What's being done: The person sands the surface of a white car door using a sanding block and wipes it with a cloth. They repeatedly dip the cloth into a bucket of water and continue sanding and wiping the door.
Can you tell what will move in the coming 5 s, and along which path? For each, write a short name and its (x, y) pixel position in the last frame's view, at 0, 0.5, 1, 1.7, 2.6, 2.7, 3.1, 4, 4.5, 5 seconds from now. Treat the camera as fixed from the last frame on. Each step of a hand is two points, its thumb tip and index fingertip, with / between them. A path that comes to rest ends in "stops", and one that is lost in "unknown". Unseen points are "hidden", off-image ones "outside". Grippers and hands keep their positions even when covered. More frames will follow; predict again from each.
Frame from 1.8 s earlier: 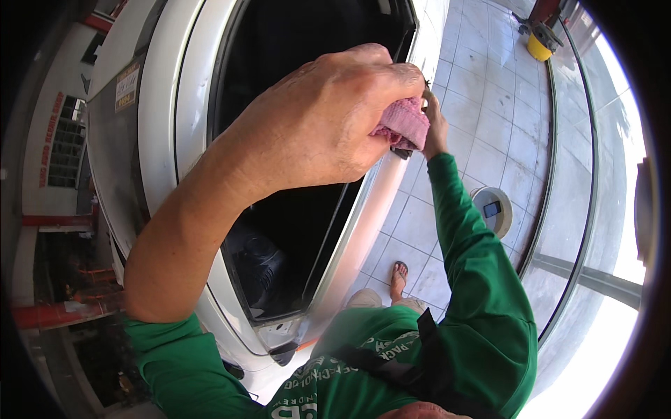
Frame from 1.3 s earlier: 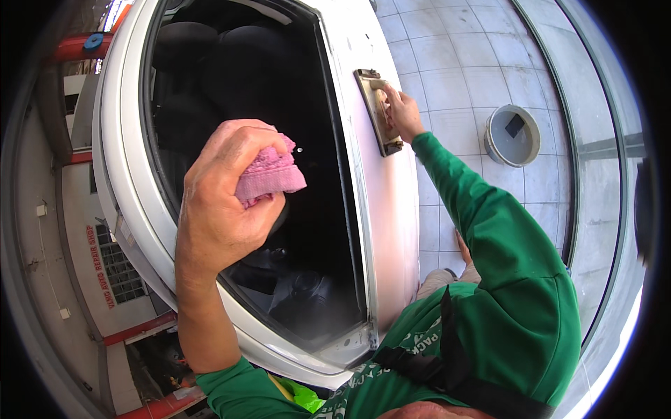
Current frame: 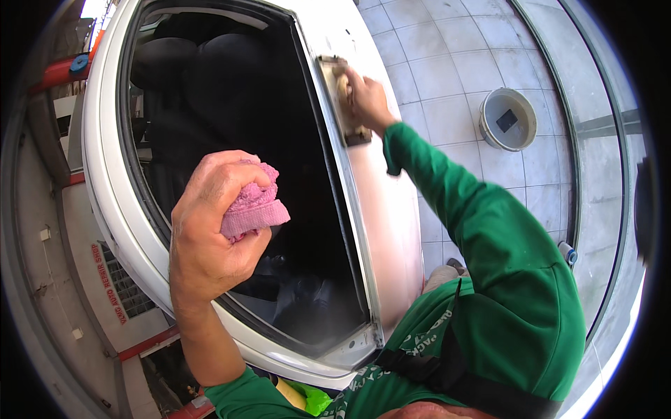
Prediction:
pink cloth: (255, 204) (256, 205) (258, 198) (255, 211) (280, 179) (278, 192) (273, 204) (253, 210) (257, 214) (258, 215)
sanding block with handle: (345, 101) (345, 103) (357, 105) (353, 153) (378, 181) (380, 183) (370, 134) (340, 94) (341, 102) (334, 96)
left hand: (260, 214)/(263, 181) (262, 214)/(266, 180) (261, 210)/(265, 180) (254, 216)/(256, 187) (268, 200)/(264, 186) (267, 205)/(261, 189) (259, 212)/(258, 189) (257, 223)/(266, 189) (262, 226)/(270, 192) (261, 227)/(270, 193)
right hand: (347, 72)/(348, 93) (350, 75)/(351, 95) (359, 80)/(358, 101) (364, 118)/(360, 140) (371, 91)/(360, 95) (380, 125)/(370, 137) (378, 108)/(375, 126) (345, 64)/(340, 88) (345, 72)/(342, 93) (340, 69)/(337, 89)

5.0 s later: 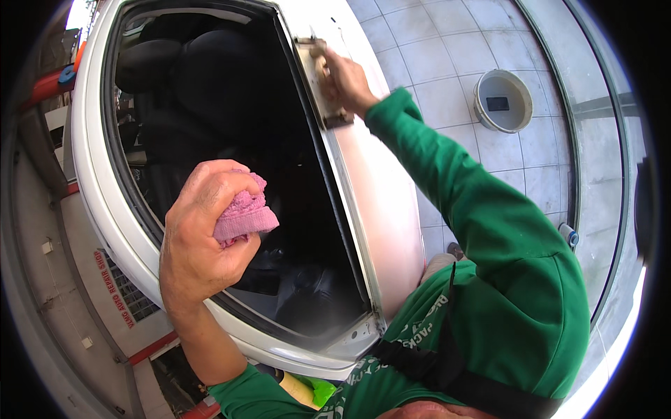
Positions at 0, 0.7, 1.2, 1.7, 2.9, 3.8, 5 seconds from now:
pink cloth: (245, 213) (253, 222) (278, 203) (283, 195) (277, 232) (269, 241) (275, 235)
sanding block with handle: (323, 83) (347, 153) (349, 129) (351, 111) (346, 139) (341, 141) (346, 92)
left hand: (249, 225)/(255, 189) (252, 231)/(259, 193) (265, 217)/(263, 194) (275, 212)/(273, 190) (267, 247)/(275, 215) (260, 257)/(272, 222) (264, 248)/(278, 213)
right hand: (328, 55)/(326, 76) (356, 116)/(351, 134) (358, 95)/(353, 113) (361, 78)/(354, 94) (353, 103)/(349, 120) (349, 104)/(344, 127) (351, 64)/(352, 87)

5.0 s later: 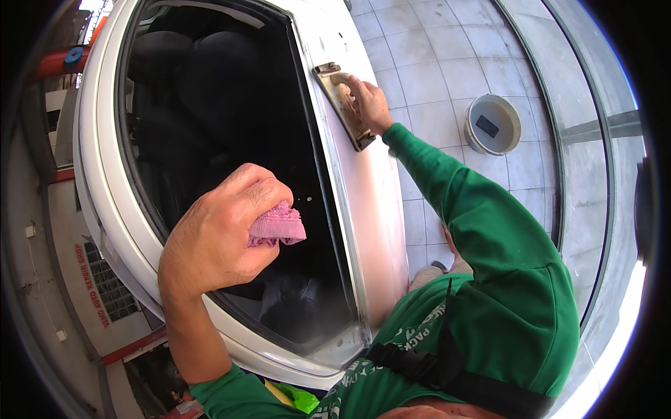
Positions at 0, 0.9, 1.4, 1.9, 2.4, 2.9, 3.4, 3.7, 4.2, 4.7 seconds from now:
pink cloth: (277, 225) (294, 200) (285, 199) (280, 221) (269, 225) (267, 226) (239, 209) (255, 172) (319, 99) (395, 254)
sanding block with handle: (345, 106) (332, 81) (325, 67) (337, 90) (335, 89) (330, 89) (341, 102) (435, 162) (519, 253) (470, 235)
left hand: (263, 239)/(282, 203) (268, 211)/(283, 193) (264, 213)/(274, 196) (258, 235)/(272, 204) (259, 238)/(279, 203) (258, 239)/(281, 202) (244, 226)/(255, 191) (291, 194)/(270, 163) (318, 103)/(313, 99) (400, 263)/(389, 253)
right hand: (353, 79)/(350, 101) (373, 93)/(365, 106) (341, 57)/(330, 73) (350, 62)/(344, 80) (340, 67)/(334, 87) (339, 64)/(332, 85) (351, 69)/(343, 87) (444, 140)/(438, 153) (521, 233)/(519, 240) (467, 222)/(471, 226)

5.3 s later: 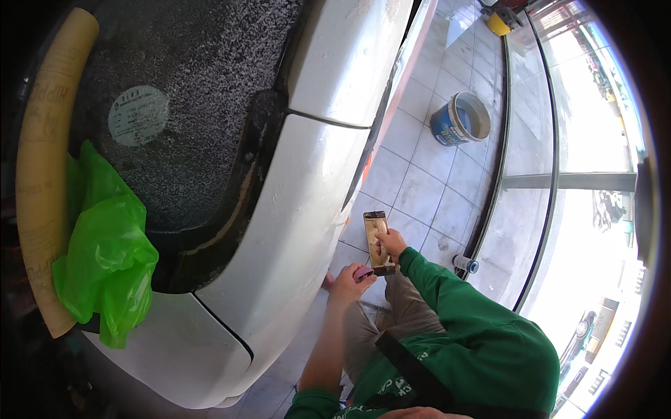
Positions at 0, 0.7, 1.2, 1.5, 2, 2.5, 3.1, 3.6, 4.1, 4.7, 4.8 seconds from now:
pink cloth: (362, 273) (336, 267) (409, 236) (455, 232) (488, 216) (486, 186) (489, 205) (496, 163) (459, 124) (480, 129) (491, 133)
sanding block with handle: (379, 242) (369, 256) (404, 273) (447, 249) (484, 228) (478, 187) (482, 209) (500, 170) (482, 177) (467, 161) (467, 160)
left hand: (374, 275)/(365, 267) (341, 265)/(337, 261) (401, 231)/(392, 225) (461, 232)/(447, 220) (436, 81)/(438, 41) outside (415, 33)/(414, 0) (497, 172)/(492, 157) (460, 133)/(459, 125) (482, 131)/(480, 133) (493, 135)/(491, 135)
right hand: (376, 231)/(377, 233) (360, 255)/(361, 248) (404, 237)/(388, 240) (452, 227)/(442, 227) (490, 215)/(485, 214) (491, 185)/(482, 183) (492, 203)/(484, 202) (505, 168)/(494, 166) (490, 180)/(484, 178) (471, 167)/(467, 159) (470, 162)/(468, 154)

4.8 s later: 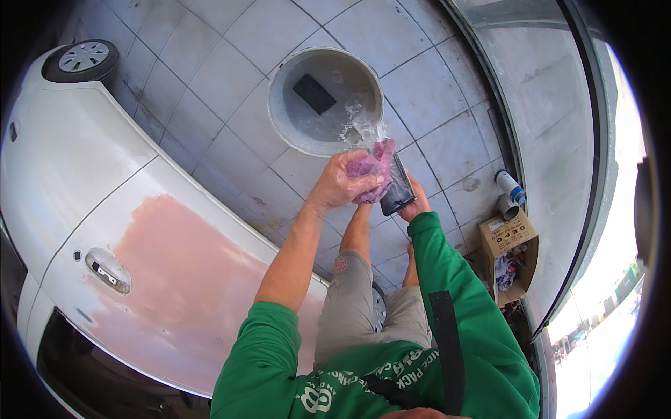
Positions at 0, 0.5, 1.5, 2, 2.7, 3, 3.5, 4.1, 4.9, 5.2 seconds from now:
pink cloth: (372, 172) (337, 124) (217, 386) (313, 395) outside outside outside outside outside outside
sanding block with handle: (396, 184) (397, 176) (453, 274) (427, 323) (342, 382) (327, 394) (283, 393) (178, 364) (182, 361) (150, 342)
left hand: (377, 179)/(378, 170) (338, 127)/(331, 106) (227, 386)/(219, 384) (312, 395)/(308, 395) outside/(310, 418) outside outside outside outside outside
right hand: (404, 168)/(390, 165) (409, 173)/(405, 168) (468, 270)/(458, 260) (434, 319)/(430, 314) (339, 388)/(337, 382) (316, 401)/(311, 394) (278, 394)/(281, 389) (165, 366)/(174, 357) (167, 362)/(173, 349) (132, 341)/(139, 333)

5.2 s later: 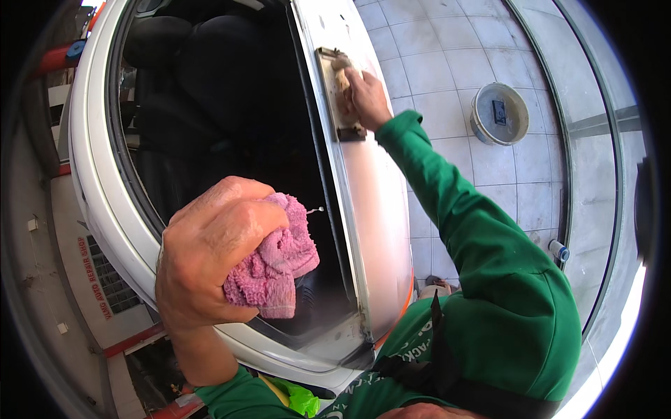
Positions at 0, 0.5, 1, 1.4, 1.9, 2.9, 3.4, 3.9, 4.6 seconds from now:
pink cloth: (275, 257) (275, 251) (252, 236) (249, 215) (347, 129) (319, 65) (324, 64) (325, 65) (323, 57)
sanding block with handle: (342, 95) (345, 128) (374, 157) (381, 140) (387, 160) (383, 140) (384, 141) (379, 122) (389, 105)
left hand: (285, 270)/(281, 222) (276, 272)/(279, 224) (268, 258)/(259, 212) (255, 239)/(257, 193) (350, 129)/(346, 115) (326, 61)/(320, 51) (329, 62)/(324, 52) (330, 65)/(322, 53) (329, 55)/(323, 46)
right hand: (348, 70)/(345, 81) (353, 104)/(351, 113) (390, 140)/(381, 152) (395, 121)/(385, 135) (400, 142)/(392, 150) (392, 126)/(389, 139) (392, 131)/(388, 141) (388, 108)/(385, 121) (397, 90)/(393, 103)

